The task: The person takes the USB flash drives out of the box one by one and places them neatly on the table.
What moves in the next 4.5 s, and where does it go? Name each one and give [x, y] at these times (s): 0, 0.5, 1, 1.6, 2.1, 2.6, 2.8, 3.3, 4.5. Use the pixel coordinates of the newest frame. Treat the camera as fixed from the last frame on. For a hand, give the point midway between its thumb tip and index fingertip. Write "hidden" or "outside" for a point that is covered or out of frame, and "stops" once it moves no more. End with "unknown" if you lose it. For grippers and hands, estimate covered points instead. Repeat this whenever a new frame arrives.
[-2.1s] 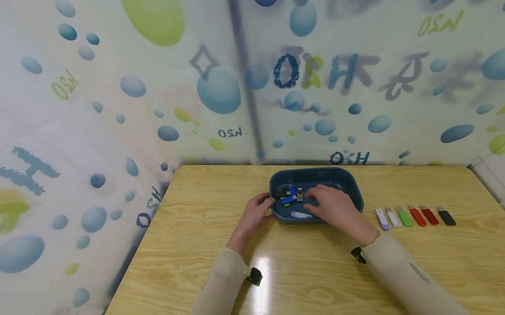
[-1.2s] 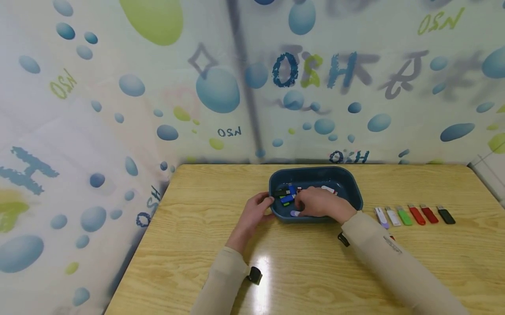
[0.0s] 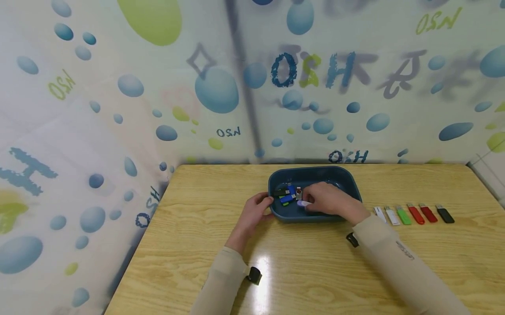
white and purple USB drive: [304, 204] [315, 199] [334, 186] [368, 193] [386, 204] [402, 213] [403, 222] hidden [404, 236]
left hand: [268, 195] [268, 195] [268, 195] [268, 195] [268, 195] [268, 195] [268, 195] [268, 195] [266, 183]
right hand: [301, 206] [312, 201] [330, 192] [363, 200] [383, 211] [401, 219] [401, 225] unknown

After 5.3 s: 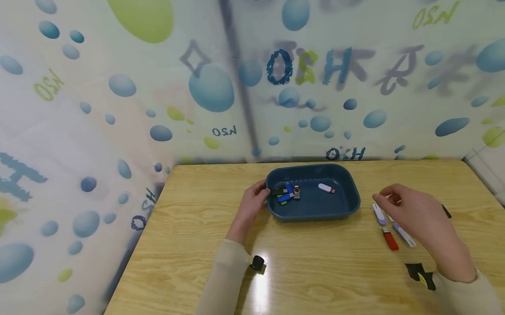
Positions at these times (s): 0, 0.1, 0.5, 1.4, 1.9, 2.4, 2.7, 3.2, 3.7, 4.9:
dark red and silver swivel USB drive: [297, 192] [297, 192] [297, 192] [297, 192] [297, 189] [300, 188] [304, 186] [309, 182] [326, 185] [392, 202]
right hand: [375, 199] [362, 194] [328, 189] [297, 193] [296, 192] [300, 192] [304, 191] [306, 188] [322, 190] [386, 205]

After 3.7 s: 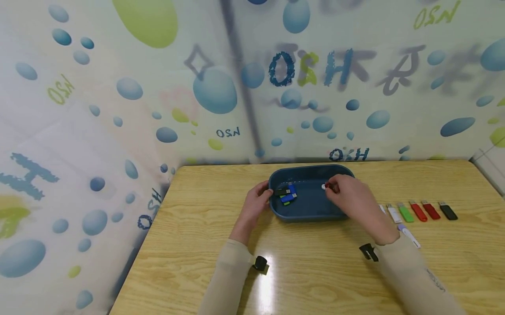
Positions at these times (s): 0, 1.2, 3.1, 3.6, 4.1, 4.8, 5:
dark red and silver swivel USB drive: [328, 186] [395, 202] hidden hidden [421, 234] stops
right hand: [324, 190] [389, 206] unknown

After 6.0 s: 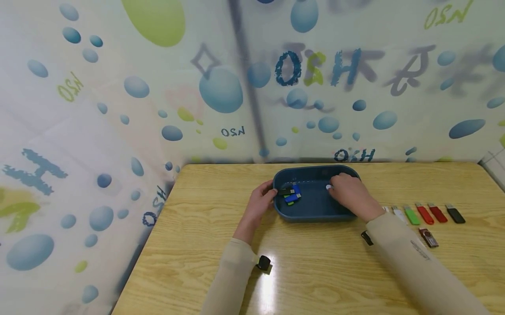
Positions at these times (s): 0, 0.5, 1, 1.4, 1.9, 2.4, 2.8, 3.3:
white USB drive with red end: [329, 187] hidden hidden hidden [335, 186] [353, 187] [375, 187] [401, 195]
right hand: [327, 190] [324, 193] [329, 195] [330, 195] [331, 191] [347, 189] [368, 189] [394, 197]

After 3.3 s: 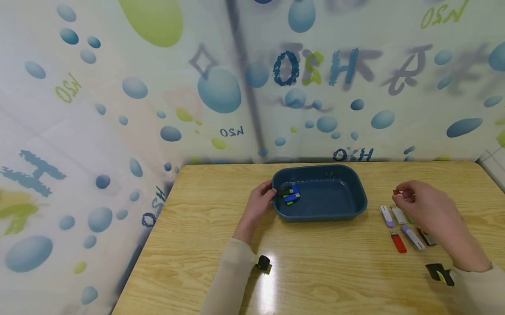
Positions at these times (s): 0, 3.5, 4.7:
white USB drive with red end: [399, 193] [443, 236] [443, 236]
right hand: [393, 196] [425, 216] [298, 191]

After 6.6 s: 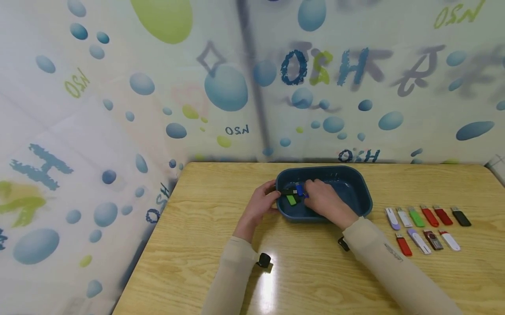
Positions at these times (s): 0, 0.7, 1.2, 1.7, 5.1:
blue USB drive: hidden [326, 193] [345, 193] [372, 198] hidden
right hand: [303, 196] [318, 193] [335, 193] [364, 198] unknown

